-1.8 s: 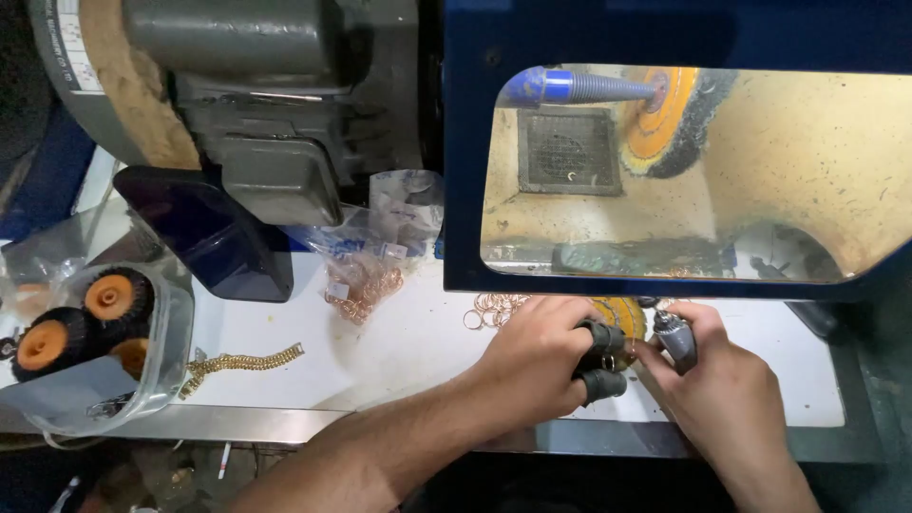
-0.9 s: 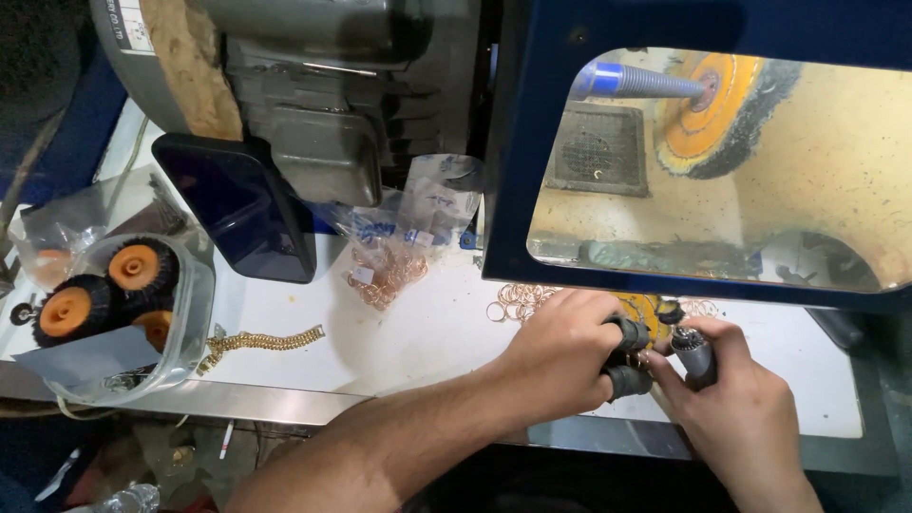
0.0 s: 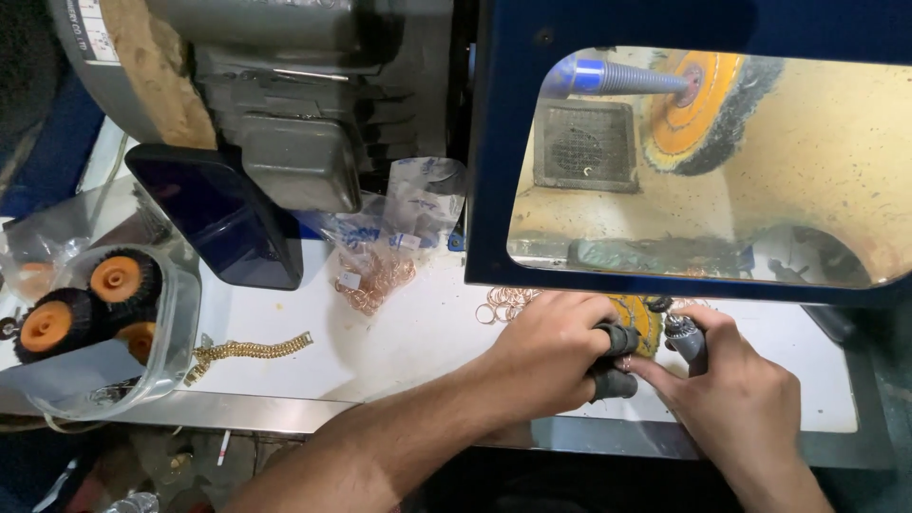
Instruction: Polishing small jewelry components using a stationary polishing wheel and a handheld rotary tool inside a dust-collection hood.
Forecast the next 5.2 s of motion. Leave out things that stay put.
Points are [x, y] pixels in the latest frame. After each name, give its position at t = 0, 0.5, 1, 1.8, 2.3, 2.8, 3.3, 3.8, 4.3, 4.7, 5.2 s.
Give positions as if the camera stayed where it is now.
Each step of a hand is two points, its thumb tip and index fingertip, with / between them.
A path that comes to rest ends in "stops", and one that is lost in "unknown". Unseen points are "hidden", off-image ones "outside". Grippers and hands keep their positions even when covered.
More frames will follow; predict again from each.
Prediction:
gray handheld rotary tool: [687, 341] [684, 340] [691, 339] [699, 348] [702, 346] [705, 345] [713, 335] [699, 329] [742, 353] [700, 379] [688, 380]
small rose-gold ring: [617, 363] [620, 367] [625, 368] [623, 369] [623, 370] [629, 370] [630, 368] stops
left hand: [636, 390]/[601, 351] [619, 384]/[604, 357] [613, 381]/[602, 359] [596, 379]/[604, 356] [598, 384]/[604, 360] [587, 386]/[601, 361] [627, 386]/[609, 357] [636, 380]/[615, 354] [634, 382]/[611, 360] [606, 372]/[611, 359] [588, 380]/[602, 361]
right hand: [632, 363]/[695, 311] [635, 365]/[693, 308] [637, 374]/[696, 310] [636, 377]/[683, 327] [636, 375]/[683, 326] [637, 376]/[722, 318] [688, 335]/[723, 315] [673, 323]/[708, 307] [723, 358]/[742, 333] [666, 378]/[689, 357] [652, 385]/[674, 355]

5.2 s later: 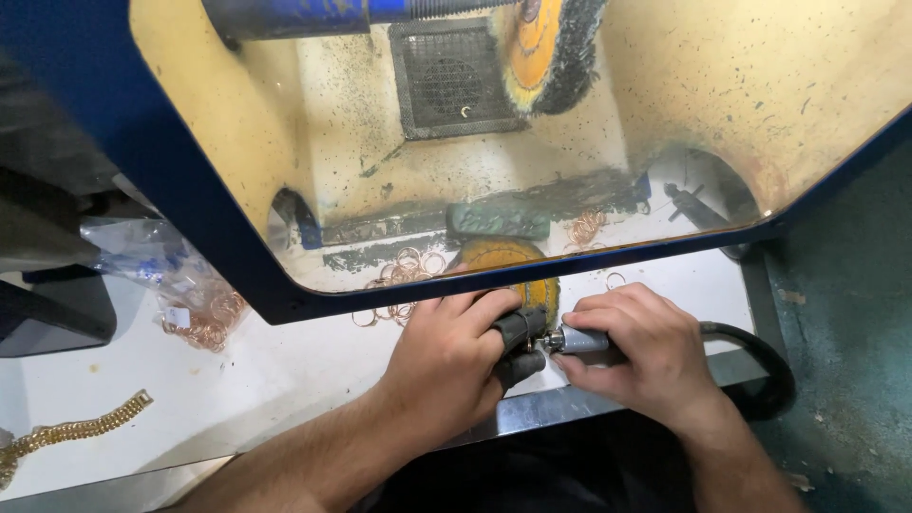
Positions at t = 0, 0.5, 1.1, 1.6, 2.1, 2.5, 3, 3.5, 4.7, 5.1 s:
left hand: [481, 369]/[493, 345] [531, 353]/[508, 332] [475, 373]/[483, 357] [495, 359]/[490, 356] [494, 356]/[494, 350] [509, 352]/[508, 339] [513, 348]/[512, 335] [514, 348]/[502, 342] [505, 351]/[510, 338] [506, 350]/[516, 333]

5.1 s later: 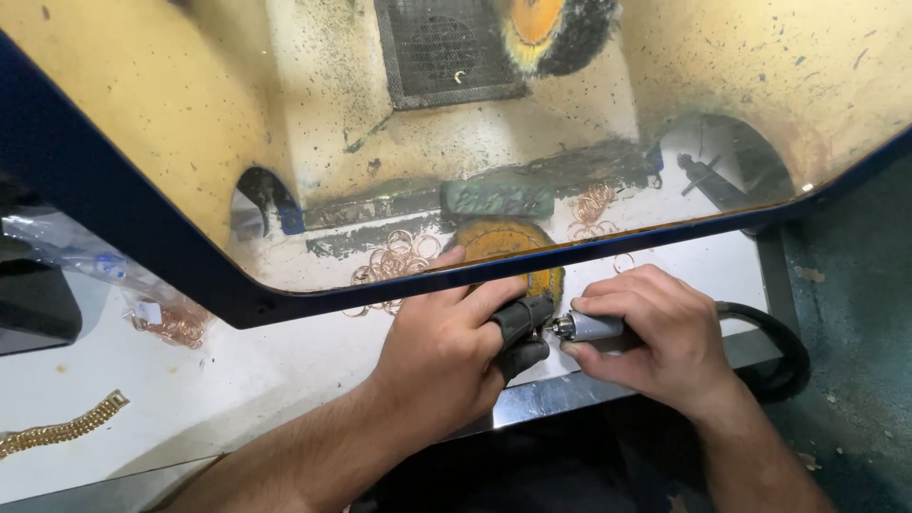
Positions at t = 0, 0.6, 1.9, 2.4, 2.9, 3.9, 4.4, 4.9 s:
gray handheld rotary tool: [597, 328] [596, 325] [596, 326] [594, 326] [599, 329] [598, 328] [595, 328] [670, 294]
left hand: [507, 341]/[517, 323] [513, 339]/[527, 317] [504, 341]/[515, 327] [515, 336]/[516, 326] [529, 338]/[533, 313] [530, 339]/[540, 312] [527, 341]/[533, 313] [486, 359]/[489, 356]
right hand: [561, 341]/[580, 305] [561, 335]/[579, 303] [561, 337]/[580, 304] [559, 336]/[577, 303] [563, 343]/[579, 306] [563, 342]/[580, 305] [562, 340]/[578, 306] [632, 287]/[668, 272]

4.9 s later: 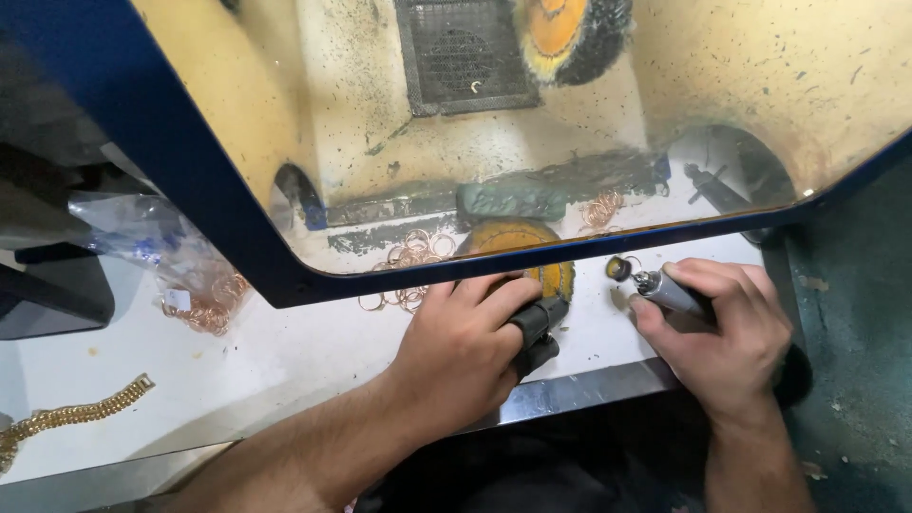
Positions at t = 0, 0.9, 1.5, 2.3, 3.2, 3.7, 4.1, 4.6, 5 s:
gray handheld rotary tool: [675, 296] [677, 295] [706, 270] [647, 238] [584, 276] [645, 275] [637, 275] [597, 268] [588, 268]
small rose-gold ring: hidden hidden hidden hidden hidden hidden [533, 301] [534, 318] [534, 329]
left hand: [496, 355]/[500, 351] [431, 302]/[401, 260] [503, 374]/[487, 377] [503, 363]/[492, 357] [465, 361]/[472, 347] [459, 361]/[476, 336] [458, 361]/[512, 336] [470, 375]/[450, 384] [500, 390]/[516, 358]
right hand: [638, 289]/[674, 275] [641, 285]/[671, 268] [661, 276]/[690, 240] [618, 240]/[626, 203] [556, 291]/[568, 246] [597, 280]/[617, 257] [590, 289]/[621, 258] [551, 296]/[589, 275] [537, 321]/[584, 272]

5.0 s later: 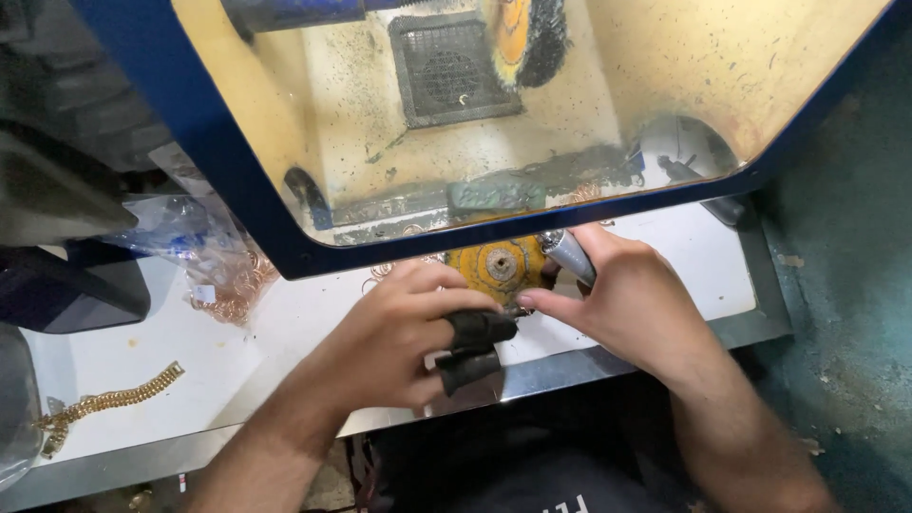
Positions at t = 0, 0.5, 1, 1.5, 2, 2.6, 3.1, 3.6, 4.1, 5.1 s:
gray handheld rotary tool: [570, 255] [576, 268] [579, 271] [676, 255] [658, 248] [649, 248] [632, 275] [585, 276] [572, 273] [584, 287]
left hand: [487, 359]/[501, 331] [477, 334]/[493, 295] [532, 323]/[510, 297] [529, 333]/[507, 291] [511, 329]/[494, 304] [504, 328]/[502, 293] [522, 329]/[500, 294] [517, 327]/[503, 292] [509, 330]/[498, 299] [499, 329]/[495, 299]
right hand: [526, 305]/[567, 259] [525, 306]/[551, 247] [526, 309]/[556, 251] [628, 269]/[654, 230] [614, 265]/[641, 237] [618, 274]/[638, 231] [580, 297]/[602, 257] [547, 301]/[555, 254] [543, 293]/[547, 257] [547, 308]/[562, 268]

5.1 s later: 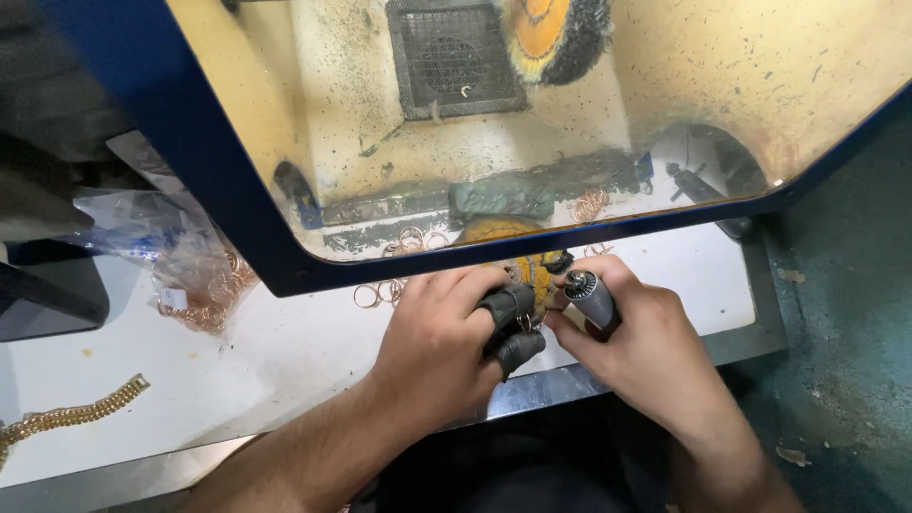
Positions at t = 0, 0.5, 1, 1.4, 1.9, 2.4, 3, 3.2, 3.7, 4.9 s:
gray handheld rotary tool: [593, 301] [571, 297] [581, 285] [582, 292] [575, 310] [569, 317] [596, 287] [591, 282] [592, 283] [596, 267]
left hand: [502, 343]/[499, 311] [525, 340]/[492, 317] [533, 339]/[503, 308] [533, 337]/[508, 303] [500, 341]/[500, 313] [493, 345]/[497, 318] [498, 349]/[502, 313] [519, 337]/[515, 300] [503, 337]/[516, 303] [533, 341]/[518, 304]
right hand: [552, 321]/[569, 279] [549, 332]/[539, 276] [539, 316]/[554, 273] [539, 319]/[553, 269] [545, 330]/[558, 275] [536, 335]/[556, 289] [537, 323]/[584, 261] [532, 327]/[580, 257] [527, 330]/[582, 283] [574, 270]/[620, 269]

